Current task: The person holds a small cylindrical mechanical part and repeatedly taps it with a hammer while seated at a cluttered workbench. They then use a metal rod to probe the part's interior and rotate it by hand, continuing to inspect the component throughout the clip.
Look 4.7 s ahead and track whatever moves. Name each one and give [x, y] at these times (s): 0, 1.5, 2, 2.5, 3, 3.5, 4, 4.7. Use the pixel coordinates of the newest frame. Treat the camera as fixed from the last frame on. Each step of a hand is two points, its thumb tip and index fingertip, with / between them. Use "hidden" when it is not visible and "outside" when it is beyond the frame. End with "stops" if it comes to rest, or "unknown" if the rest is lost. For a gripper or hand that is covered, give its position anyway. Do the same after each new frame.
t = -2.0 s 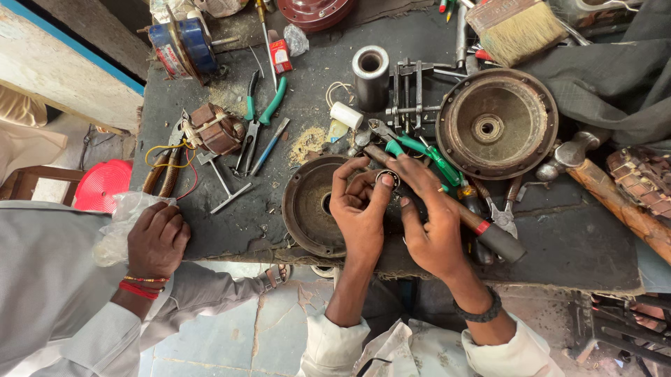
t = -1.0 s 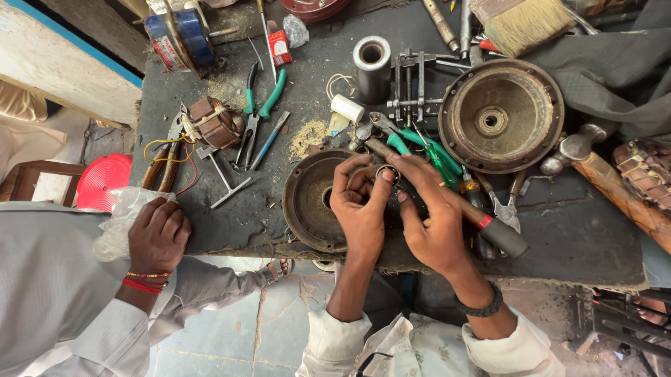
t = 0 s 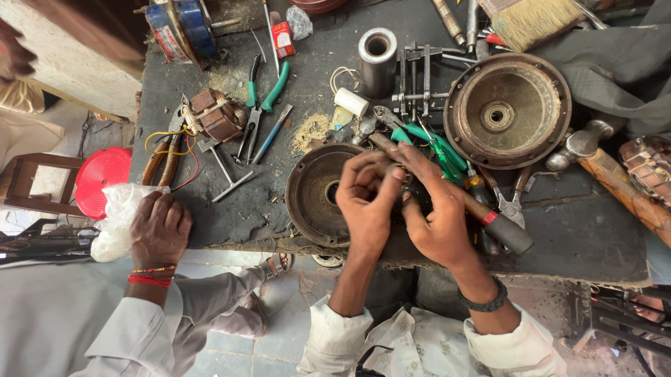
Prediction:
small ball bearing: [399, 173] [390, 169] [389, 166] [394, 168] [390, 168] hidden hidden [385, 172]
metal rod with holes: [448, 19] [448, 19] [382, 71] [291, 143] [158, 248] [239, 193] [250, 156] hidden
left hand: [394, 172]/[379, 156] [390, 169]/[384, 163] [386, 168]/[383, 160] [391, 170]/[387, 164] [389, 171]/[382, 161] [383, 177]/[368, 159] [384, 178]/[380, 178] [385, 172]/[379, 165]
right hand: [413, 197]/[407, 144] [443, 17]/[463, 14] [427, 27]/[444, 16] unknown

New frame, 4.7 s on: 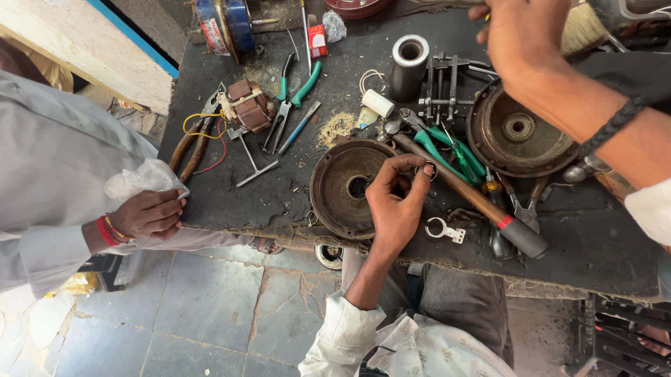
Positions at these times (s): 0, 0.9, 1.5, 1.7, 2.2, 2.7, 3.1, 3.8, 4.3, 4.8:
small ball bearing: [428, 170] [429, 172] [431, 175] [443, 186] [429, 179] [419, 176] [416, 172] [436, 186] [419, 172] [414, 175]
left hand: [428, 169]/[422, 163] [429, 170]/[419, 159] [430, 175]/[415, 160] [441, 185]/[426, 163] [429, 177]/[413, 158] [421, 174]/[403, 156] [417, 171]/[403, 157] [436, 185]/[425, 170] [421, 174]/[410, 161] [416, 173]/[403, 160]
right hand: outside [528, 224]/[529, 190] [466, 206]/[480, 146] [463, 204]/[472, 143] [475, 207]/[475, 142] [467, 213]/[461, 141] [465, 218]/[453, 145] [460, 213]/[445, 145] [450, 203]/[446, 148] [453, 210]/[446, 151]

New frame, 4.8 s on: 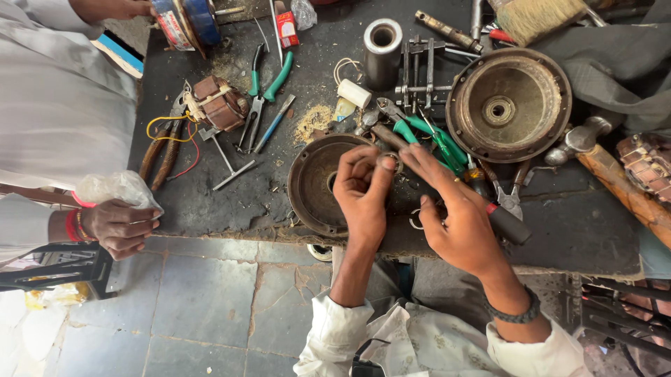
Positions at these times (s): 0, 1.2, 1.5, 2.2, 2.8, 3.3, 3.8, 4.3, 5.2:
small ball bearing: [390, 163] [399, 162] [401, 163] [403, 164] [402, 162] [402, 162] [400, 163] [402, 161] [406, 160]
left hand: [392, 162]/[379, 149] [397, 162]/[372, 144] [400, 164]/[372, 145] [401, 163]/[375, 147] [401, 162]/[375, 146] [400, 162]/[376, 148] [400, 162]/[378, 148] stops
right hand: [429, 197]/[415, 139] [445, 177]/[440, 133] [446, 176]/[435, 136] [451, 173]/[428, 138] [449, 179]/[427, 137] [453, 171]/[430, 133] [446, 173]/[424, 136] [443, 171]/[422, 133] [438, 181]/[427, 124]

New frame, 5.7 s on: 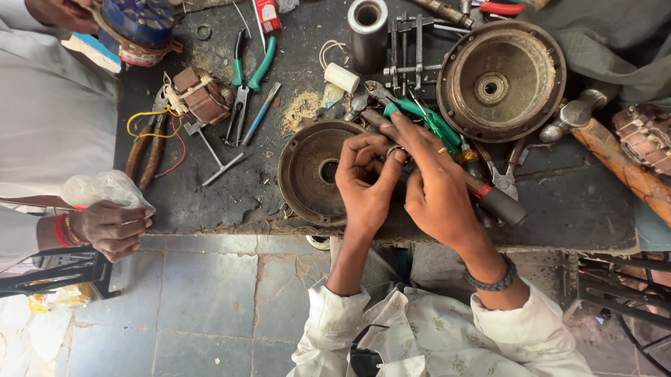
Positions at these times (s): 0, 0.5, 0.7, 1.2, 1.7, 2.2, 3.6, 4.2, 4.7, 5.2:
small ball bearing: [398, 154] [385, 148] [380, 139] [392, 140] [396, 140] [395, 139] [396, 138] [396, 141] [396, 146] [395, 150]
yellow oil bottle with red cap and thin nozzle: hidden hidden hidden hidden [454, 122] [421, 124] [417, 138] [424, 129] hidden hidden
left hand: [396, 155]/[379, 142] [384, 149]/[375, 138] [394, 151]/[377, 131] [404, 154]/[384, 123] [407, 156]/[384, 119] [405, 156]/[383, 118] [407, 155]/[388, 121] [408, 156]/[390, 123] [401, 150]/[391, 127] [394, 147]/[383, 144]
right hand: [424, 171]/[404, 114] [576, 144]/[609, 104] [592, 154]/[620, 124] [595, 150]/[624, 124] [475, 122]/[471, 105] [441, 120]/[429, 107] [433, 137]/[430, 122] [440, 131]/[438, 107] [614, 146]/[641, 127] [623, 193]/[642, 183]

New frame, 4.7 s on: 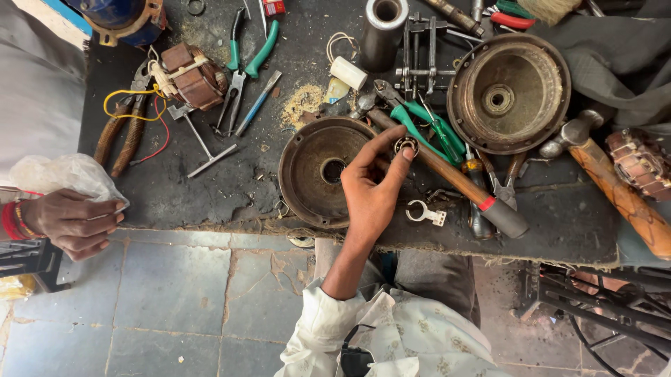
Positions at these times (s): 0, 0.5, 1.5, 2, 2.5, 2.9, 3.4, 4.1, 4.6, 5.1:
small ball bearing: [406, 148] [403, 151] [406, 156] [398, 153] [399, 141] [416, 148] [414, 153] [413, 154] [417, 154] [416, 161]
metal rod with holes: [454, 15] [454, 15] hidden hidden hidden [473, 155] [466, 138] [467, 137] [466, 137] [461, 150]
left hand: [411, 152]/[402, 127] [402, 148]/[391, 144] [406, 155]/[399, 145] [398, 149]/[382, 156] [408, 155]/[394, 122] [422, 163]/[411, 127] [424, 170]/[411, 129] [421, 170]/[413, 135] [424, 172]/[416, 136] [424, 176]/[416, 144]
right hand: [613, 165]/[636, 149] [610, 209]/[627, 201] unknown

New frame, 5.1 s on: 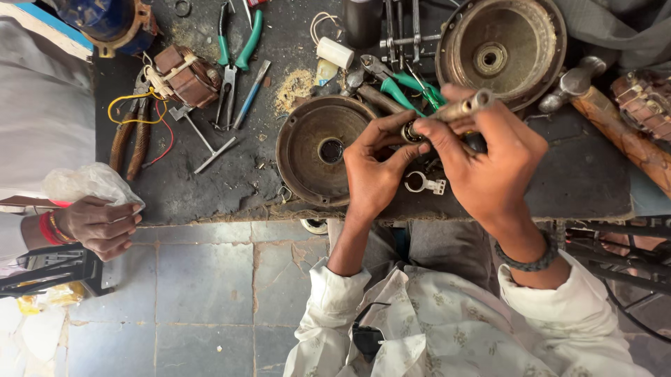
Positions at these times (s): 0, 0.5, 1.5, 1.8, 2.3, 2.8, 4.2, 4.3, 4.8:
small ball bearing: [411, 132] [409, 132] [413, 132] [413, 134] [413, 133] [416, 132] [422, 158] [422, 158] hidden
metal rod with holes: [453, 113] [443, 114] [456, 108] [457, 113] [452, 117] [464, 115] [491, 120] [494, 127] [503, 124]
left hand: [421, 146]/[409, 114] [420, 147]/[407, 117] [424, 146]/[411, 117] [425, 147]/[411, 118] [425, 146]/[411, 118] [424, 146]/[412, 117] [417, 136]/[413, 107] [422, 138]/[420, 112] [420, 161]/[420, 149]
right hand: [424, 119]/[441, 98] [427, 127]/[431, 103] [423, 130]/[435, 108] [421, 127]/[437, 105] [422, 127]/[433, 102] [432, 125]/[446, 88] [459, 122]/[470, 107] [462, 126]/[474, 116] [470, 125]/[487, 114]

